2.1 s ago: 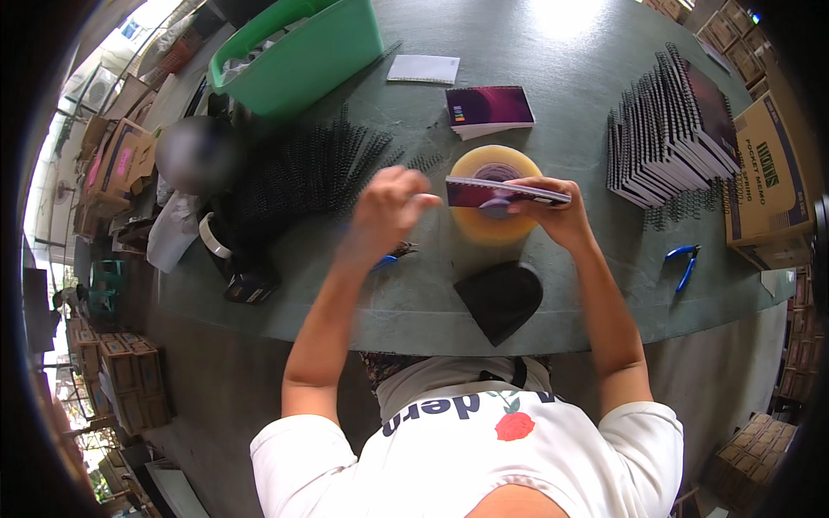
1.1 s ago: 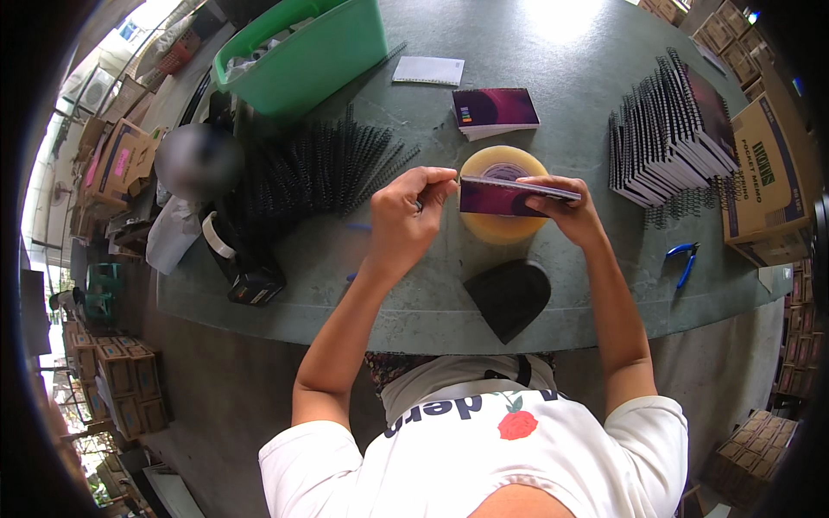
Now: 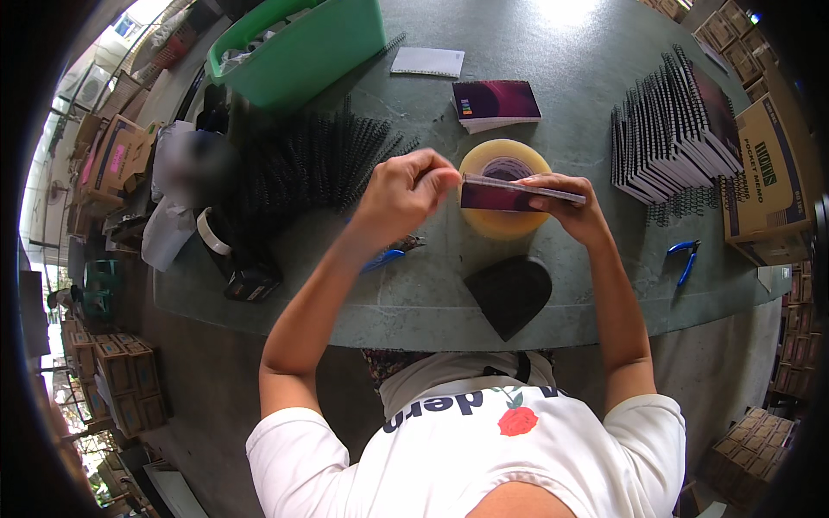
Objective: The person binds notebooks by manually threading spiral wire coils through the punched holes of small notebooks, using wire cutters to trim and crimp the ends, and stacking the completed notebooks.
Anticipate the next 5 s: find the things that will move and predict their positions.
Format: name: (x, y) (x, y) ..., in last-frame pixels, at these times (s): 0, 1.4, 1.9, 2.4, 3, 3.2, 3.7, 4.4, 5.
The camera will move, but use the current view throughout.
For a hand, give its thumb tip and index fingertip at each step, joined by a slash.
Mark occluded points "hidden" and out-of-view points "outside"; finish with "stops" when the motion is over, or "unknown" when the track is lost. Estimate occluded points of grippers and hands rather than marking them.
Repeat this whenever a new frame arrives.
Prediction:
purple pocket notebook: (519, 194) (513, 193) (516, 190) (502, 188) (529, 196) (519, 193) (480, 186) (484, 195) (514, 184)
black curved rubber pad: (512, 297) (483, 231) (499, 229) (527, 241) (501, 279) stops
blue-handled wire cutters: (395, 251) (395, 251) (395, 251) (395, 251) (395, 251) (395, 251) (395, 251) (394, 260) (405, 237)
black spiral coil: (421, 179) (447, 175) (485, 173) (507, 180) (528, 190) (518, 190) (483, 177) (473, 180) (505, 162)
left hand: (457, 185)/(451, 178) (456, 215)/(467, 192) (487, 227)/(511, 208) (518, 218)/(541, 194) (523, 213)/(534, 182) (532, 200)/(536, 177) (559, 209)/(571, 200) (376, 277)/(396, 232) (411, 245)/(398, 219)
right hand: (530, 204)/(520, 181) (523, 209)/(514, 185) (525, 204)/(515, 182) (522, 207)/(512, 182) (538, 200)/(531, 184) (539, 206)/(532, 191) (542, 208)/(535, 200) (527, 201)/(514, 179) (540, 184)/(534, 169)

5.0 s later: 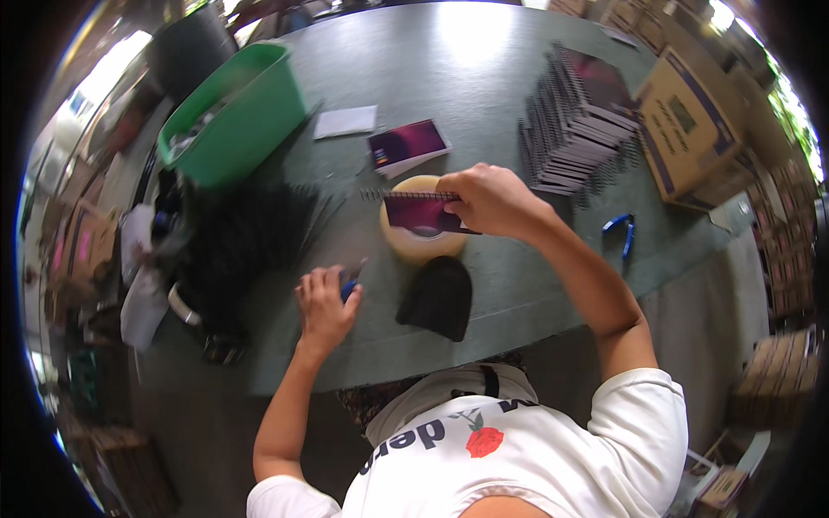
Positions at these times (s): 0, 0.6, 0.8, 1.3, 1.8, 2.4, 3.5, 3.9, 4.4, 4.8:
purple pocket notebook: (430, 212) (613, 98) (605, 90) stops
purple pocket notebook: (408, 144) (408, 144) (408, 144) (417, 136) (408, 139) (408, 148) (438, 213) (427, 210) (434, 215) (434, 217)
blue-handled wire cutters: (350, 282) (354, 283) (350, 276) (343, 255) (338, 255) (337, 257) (330, 276) stops
black spiral coil: (417, 196) (583, 87) (575, 81) hidden hidden hidden hidden hidden hidden hidden
black spiral coil: hidden hidden hidden hidden hidden hidden hidden (312, 227) (347, 266) (346, 248)
left hand: (357, 289)/(340, 268) (364, 291)/(343, 267) (361, 284)/(342, 264) (357, 269)/(351, 261) (357, 272)/(350, 264) (357, 271)/(349, 264) (375, 228)/(372, 217) (313, 242)/(305, 234) (358, 223)/(361, 215) (373, 225)/(372, 227)
right hand: (452, 206)/(444, 194) (638, 98)/(621, 90) (635, 88)/(615, 73) (398, 171)/(378, 170) (402, 167)/(381, 165) (398, 163)/(384, 160) (443, 224)/(437, 205) (436, 219)/(429, 198) stops

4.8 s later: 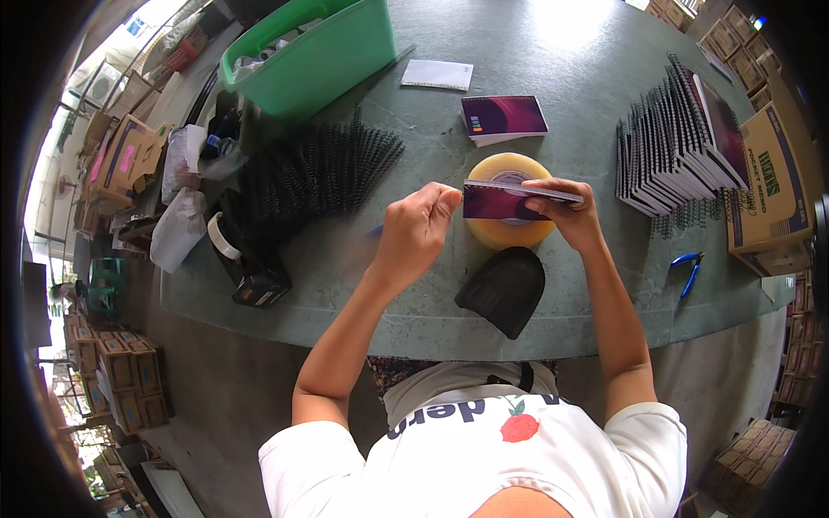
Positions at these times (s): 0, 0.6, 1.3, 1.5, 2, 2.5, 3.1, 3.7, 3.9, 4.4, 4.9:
black curved rubber pad: (504, 290) (504, 290) (445, 196) (458, 198) (474, 185) (500, 191) (502, 292) stops
black spiral coil: (421, 214) (431, 188) (481, 194) (497, 194) (524, 198) (522, 199) (519, 199) (513, 201) (511, 202) (515, 204) (498, 197)
left hand: (457, 196)/(454, 197) (461, 198)/(450, 171) (448, 215)/(468, 191) (445, 196)/(463, 171) (476, 183)/(493, 159) (505, 186)/(531, 165) (516, 207)/(520, 181) (514, 210)/(521, 181) (521, 211)/(527, 184) (521, 211)/(521, 190) (548, 221)/(555, 198)
right hand: (528, 204)/(522, 185) (525, 207)/(520, 187) (519, 214)/(516, 194) (521, 216)/(515, 196) (518, 216)/(511, 193) (520, 220)/(510, 194) (531, 211)/(526, 189) (536, 212)/(531, 197) (538, 215)/(531, 203) (554, 218)/(550, 198) (551, 225)/(549, 211)

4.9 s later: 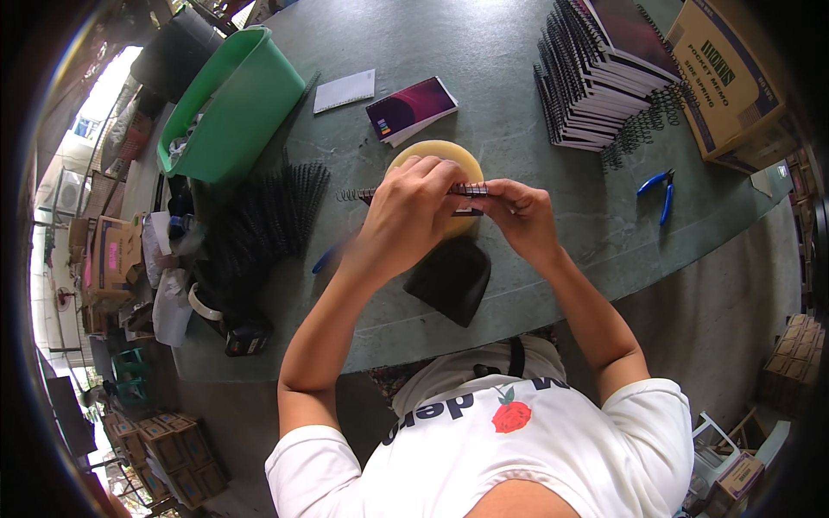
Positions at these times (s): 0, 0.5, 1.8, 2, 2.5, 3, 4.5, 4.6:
purple pocket notebook: (434, 199) (449, 205) (617, 17) stops
purple pocket notebook: (411, 109) (411, 109) (411, 109) (412, 104) (410, 108) (409, 109) (428, 185) (426, 185)
black spiral coil: (417, 192) (415, 202) (589, 17) (589, 17) (589, 17) (589, 17) hidden hidden
left hand: (464, 200)/(464, 174) (478, 206)/(482, 180) (399, 250)/(392, 247) (400, 251)/(392, 248) (401, 251)/(393, 248) (400, 252)/(392, 247) (322, 222)/(314, 216) (321, 225)/(313, 221)
right hand: (481, 200)/(473, 187) (477, 207)/(473, 194) (410, 136)/(386, 131) (405, 141)/(384, 139) (412, 129)/(387, 134) (409, 122)/(392, 131) (438, 198)/(430, 177) (437, 198)/(429, 177)

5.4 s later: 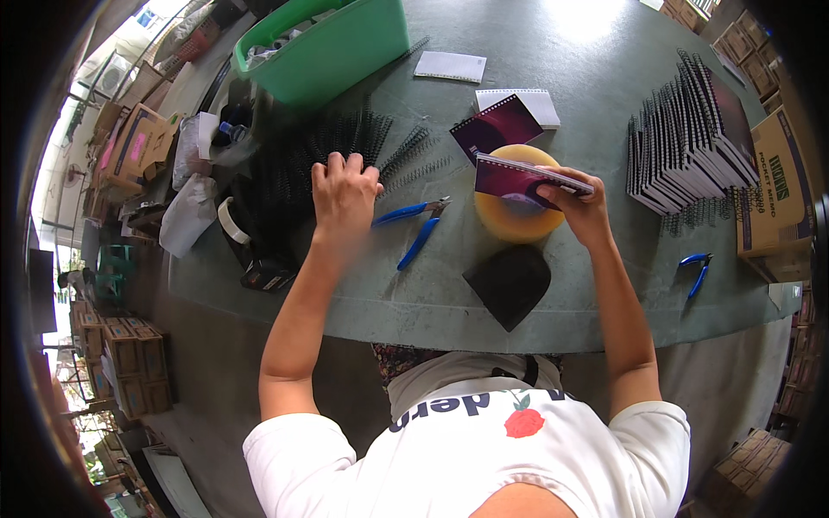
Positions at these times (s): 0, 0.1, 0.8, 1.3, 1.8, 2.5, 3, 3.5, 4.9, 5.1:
purple pocket notebook: (528, 180) (529, 179) (527, 182) (528, 187) (526, 189) (528, 198) (528, 193) (530, 196) (547, 198) (547, 204)
black curved rubber pad: (510, 285) (510, 285) (510, 285) (510, 285) (510, 285) (510, 285) (510, 285) (473, 208) (524, 220) (526, 198)
black spiral coil: hidden hidden (384, 159) (417, 175) (441, 190) (440, 195) (439, 166) (491, 178) (488, 178) (485, 182)
left hand: (380, 182)/(371, 180) (379, 180)/(369, 177) (392, 170)/(381, 172) (428, 168)/(434, 145) (463, 174)/(459, 179) (462, 180)/(463, 197) (506, 254)/(507, 230) (462, 225)/(476, 201) (511, 207)/(535, 187) (516, 199)/(542, 175)
right hand: (538, 189)/(535, 168) (538, 191)/(536, 168) (536, 191)/(532, 168) (536, 192)/(533, 173) (537, 196)/(532, 179) (539, 207)/(534, 185) (537, 199)/(530, 178) (532, 202)/(528, 180) (535, 211)/(530, 190) (537, 216)/(530, 193)

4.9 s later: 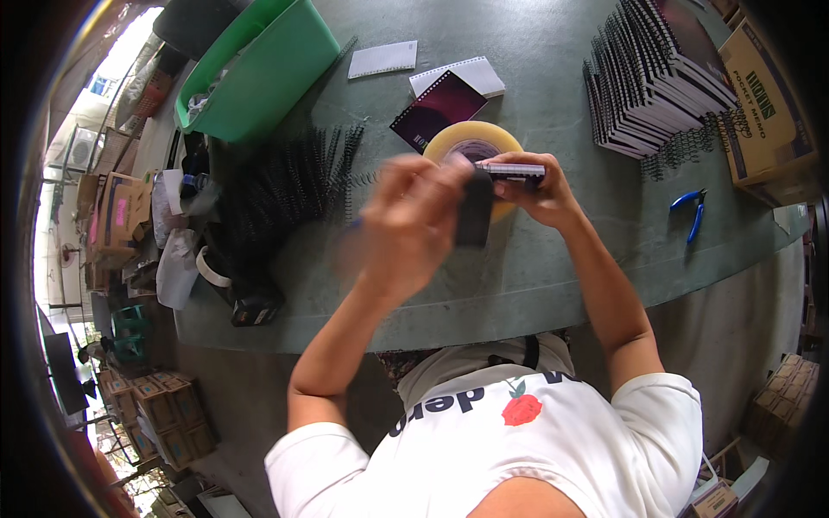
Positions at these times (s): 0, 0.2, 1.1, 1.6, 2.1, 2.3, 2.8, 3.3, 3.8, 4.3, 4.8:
purple pocket notebook: (500, 174) (503, 179) (478, 186) (488, 244) (514, 209) (481, 212) (505, 178) (494, 186) (484, 193) (491, 195) (495, 189)
black curved rubber pad: (469, 207) (463, 184) (497, 281) (438, 201) (452, 204) (408, 174) (460, 208) (470, 233) (493, 286) (489, 272) (489, 272)
black spiral coil: (421, 172) (422, 176) (424, 188) (464, 268) (454, 234) (451, 221) (447, 200) (442, 175) (425, 183) (439, 195) (428, 190)
left hand: (456, 195)/(472, 170) (456, 186)/(473, 156) (490, 268)/(499, 228) (438, 155)/(444, 131) (451, 173)/(461, 159) (414, 135)/(426, 120) (435, 188)/(440, 151) (450, 223)/(467, 204) (489, 260)/(500, 240) (465, 196)/(469, 177) (473, 187)/(472, 178)
right hand: (491, 190)/(481, 169) (496, 194)/(482, 172) (499, 193)/(487, 178) (504, 232)/(493, 216) (512, 210)/(498, 194) (504, 207)/(495, 192) (507, 183)/(499, 164) (503, 190)/(498, 173) (499, 200)/(491, 179) stops

